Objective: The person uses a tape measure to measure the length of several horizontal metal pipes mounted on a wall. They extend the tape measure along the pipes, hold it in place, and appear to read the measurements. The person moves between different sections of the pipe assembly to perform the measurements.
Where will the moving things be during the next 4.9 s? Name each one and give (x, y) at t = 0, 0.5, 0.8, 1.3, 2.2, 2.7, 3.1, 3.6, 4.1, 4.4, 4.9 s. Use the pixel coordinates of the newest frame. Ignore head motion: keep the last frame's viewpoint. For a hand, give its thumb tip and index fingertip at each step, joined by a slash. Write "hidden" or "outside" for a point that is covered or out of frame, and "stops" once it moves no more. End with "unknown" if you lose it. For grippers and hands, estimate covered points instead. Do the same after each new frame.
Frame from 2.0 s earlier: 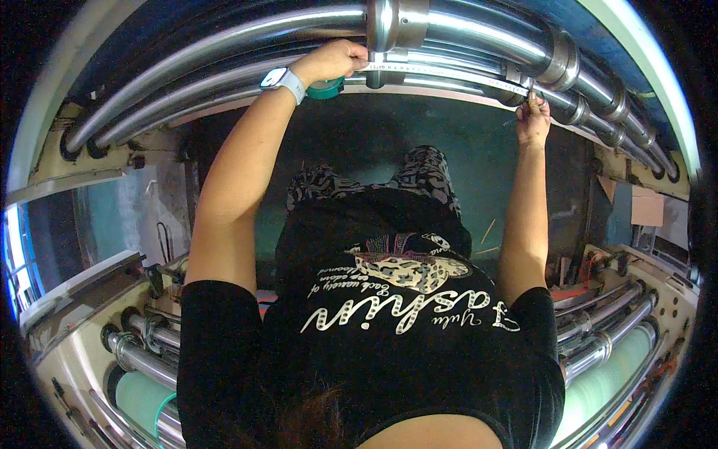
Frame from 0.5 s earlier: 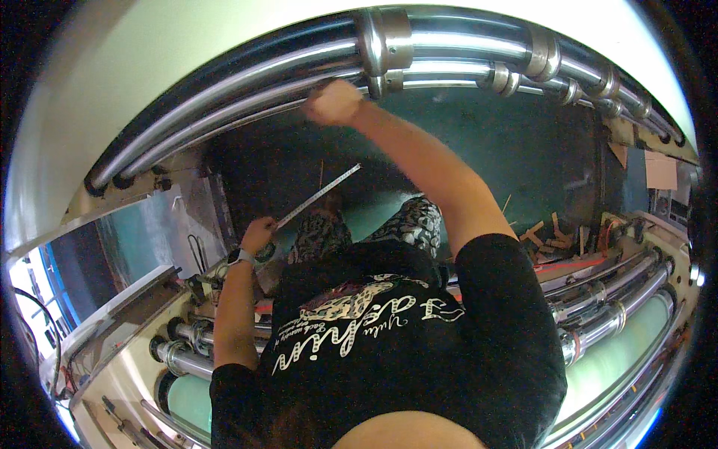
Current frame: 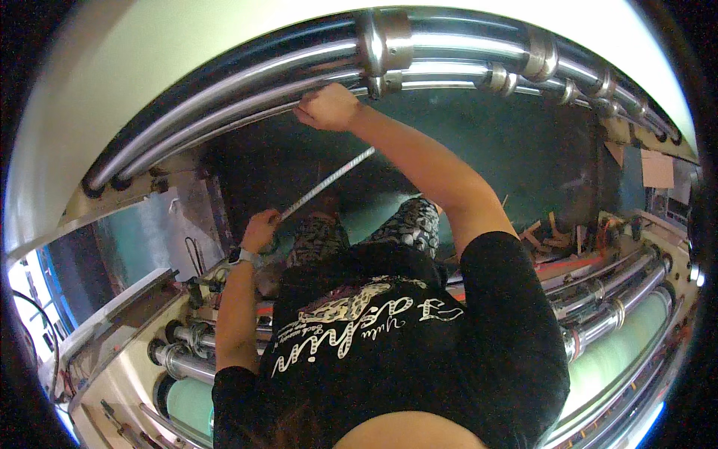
green tape measure: (269, 244) (325, 138) (335, 121) (337, 110) (335, 110) (334, 109) (333, 110) (336, 110) (352, 106) stops
small metal hex key: (298, 109) (440, 103) (505, 111) (506, 105) (507, 105) hidden hidden hidden hidden hidden hidden
left hand: (278, 218)/(276, 218) (347, 109)/(343, 107) (362, 91)/(358, 90) (363, 81)/(360, 78) (362, 81)/(360, 77) (362, 82)/(360, 77) (362, 81)/(360, 78) (366, 81)/(360, 68) (385, 90)/(361, 73) (384, 88)/(365, 73) (384, 89)/(358, 74)
right hand: (302, 114)/(314, 110) (519, 88)/(515, 96) (515, 78)/(515, 83) (518, 77)/(521, 84) stops

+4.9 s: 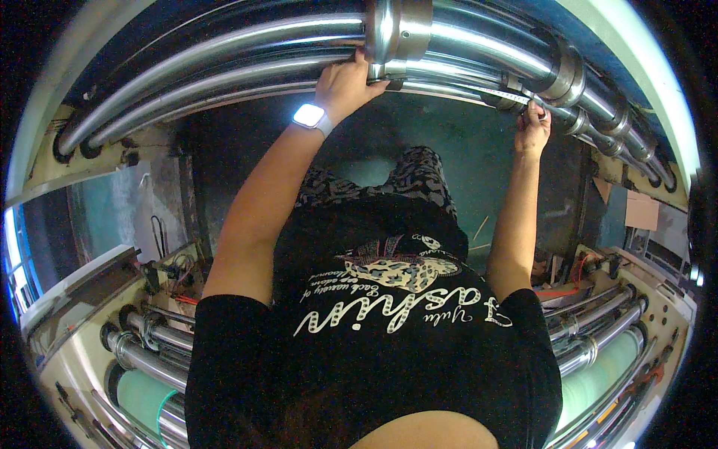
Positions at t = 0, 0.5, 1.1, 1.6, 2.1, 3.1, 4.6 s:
green tape measure: (343, 97) (343, 95) (339, 95) (313, 95) (313, 96) (314, 94) (301, 68)
left hand: (384, 84)/(358, 62) (385, 83)/(358, 57) (382, 84)/(356, 55) (357, 72)/(358, 72) (359, 73)/(360, 74) (360, 72)/(359, 74) (361, 37)/(358, 41)
right hand: (533, 102)/(535, 108) (532, 102)/(534, 108) (531, 100)/(533, 107) (533, 102)/(535, 107) (533, 103)/(536, 109) (534, 103)/(535, 109) (581, 100)/(581, 110)

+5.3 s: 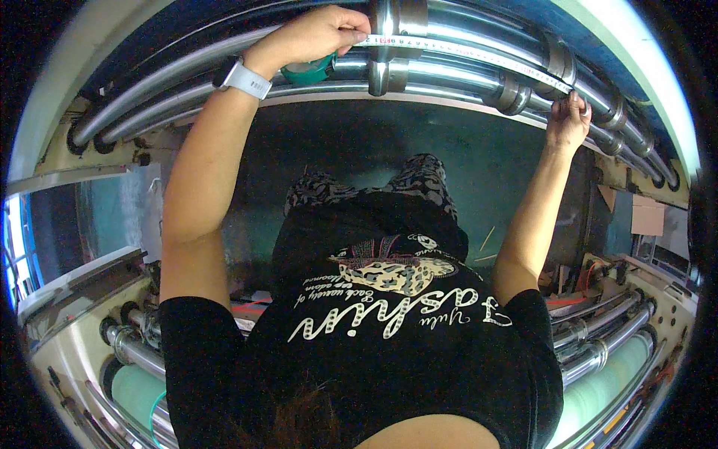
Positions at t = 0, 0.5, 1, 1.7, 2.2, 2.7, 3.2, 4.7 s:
green tape measure: (309, 68) (309, 77) (308, 75) (307, 73) (324, 103) (324, 101) (324, 97) (250, 197)
small metal hex key: hidden hidden hidden hidden hidden (513, 126) hidden (428, 105)
left hand: (364, 38)/(363, 42) (364, 42)/(367, 45) (366, 42)/(367, 46) (367, 43)/(367, 45) (364, 78)/(366, 79) (362, 76)/(365, 75) (366, 75)/(367, 75) (271, 170)/(270, 168)
right hand: (574, 94)/(576, 102) (573, 97)/(575, 100) (573, 95)/(575, 99) (574, 96)/(576, 101) (531, 107)/(531, 112) (531, 103)/(535, 108) (533, 102)/(536, 108) (418, 109)/(420, 111)

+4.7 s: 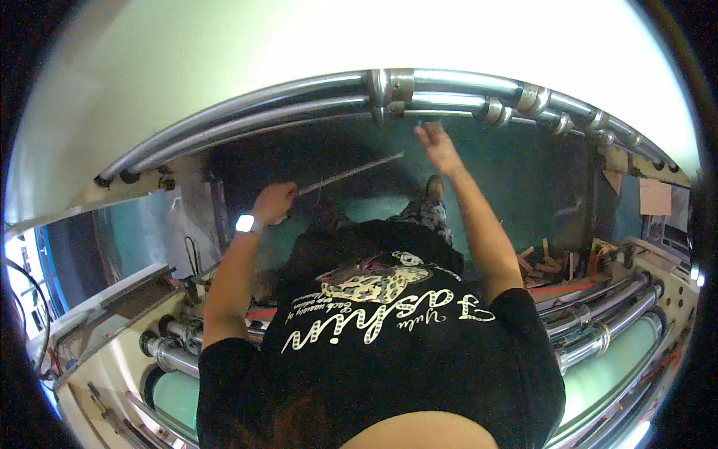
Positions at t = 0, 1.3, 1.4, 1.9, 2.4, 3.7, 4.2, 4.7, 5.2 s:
green tape measure: (277, 217) (327, 169) (342, 155) (338, 136) (338, 128) (334, 126) (328, 149) (298, 196) (311, 182)
small metal hex key: (422, 126) (490, 144) (494, 145) (500, 143) (505, 140) (499, 137) (482, 137) hidden hidden
left hand: (293, 193)/(292, 190) (351, 145)/(349, 143) (369, 131)/(365, 130) (369, 113)/(365, 113) (368, 106)/(361, 110) (369, 103)/(367, 104) (347, 129)/(346, 129) (318, 174)/(318, 171) (333, 159)/(331, 157)
right hand: (413, 132)/(416, 131) (499, 123)/(500, 123) (511, 120)/(513, 120) (515, 110)/(516, 111) (516, 109)/(517, 106) (516, 108)/(520, 111) (530, 128)/(517, 137) (485, 97)/(467, 100) (475, 96)/(457, 93)

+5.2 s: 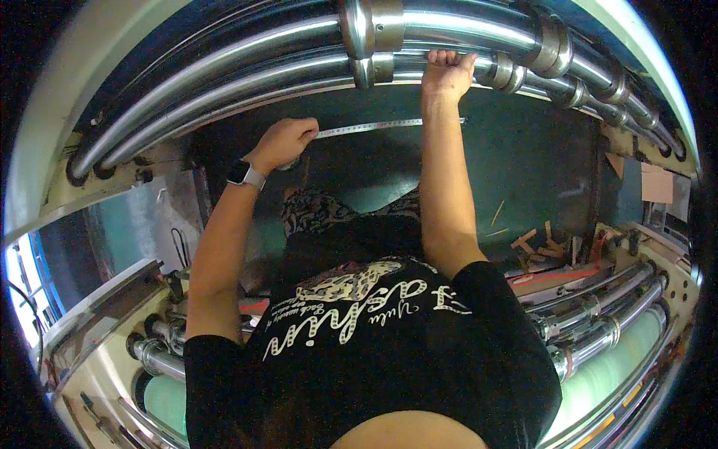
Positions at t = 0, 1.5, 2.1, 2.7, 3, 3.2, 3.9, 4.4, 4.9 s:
green tape measure: (288, 161) (319, 94) (328, 99) (341, 98) (340, 96) (320, 104) (317, 95) (317, 92) (286, 174)
left hand: (313, 132)/(311, 131) (347, 64)/(348, 60) (366, 77)/(344, 52) (376, 76)/(344, 58) (375, 77)/(346, 59) (360, 79)/(347, 65) (356, 66)/(349, 70) (357, 65)/(352, 66) (308, 150)/(307, 148)
right hand: (481, 57)/(460, 54) (529, 76)/(530, 78) (529, 76)/(528, 78) (528, 76)/(527, 77) (527, 77)/(528, 79) (527, 77)/(527, 78) (530, 76)/(529, 76) (530, 75)/(530, 77) (477, 143)/(477, 145)

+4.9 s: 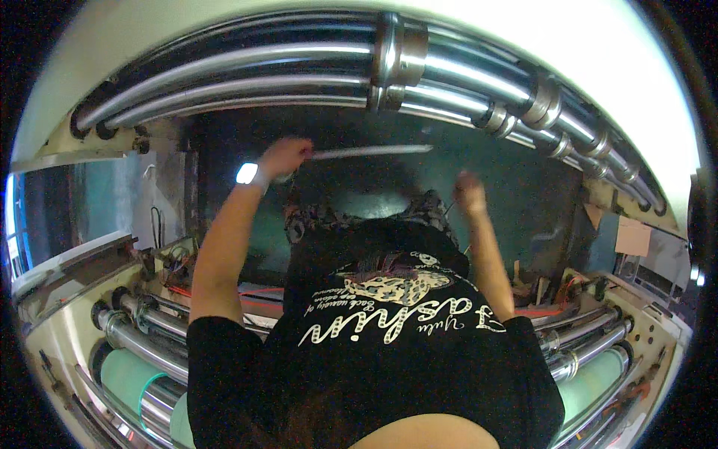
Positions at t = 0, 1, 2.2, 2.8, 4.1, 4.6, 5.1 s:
green tape measure: (284, 173) (268, 263) (273, 268) (258, 228) (327, 112) stops
small metal hex key: hidden (413, 93) hidden (370, 137) hidden hidden hidden
left hand: (309, 155)/(308, 153) (271, 243)/(270, 243) (270, 248)/(270, 248) (267, 207)/(266, 207) (362, 93)/(360, 88) (368, 91)/(361, 90) (369, 89)/(359, 92)
right hand: (461, 177)/(460, 179) (419, 106)/(421, 102) (380, 111)/(374, 113) (358, 152)/(353, 150) (514, 125)/(514, 131) (522, 123)/(520, 125) (523, 122)/(522, 123)

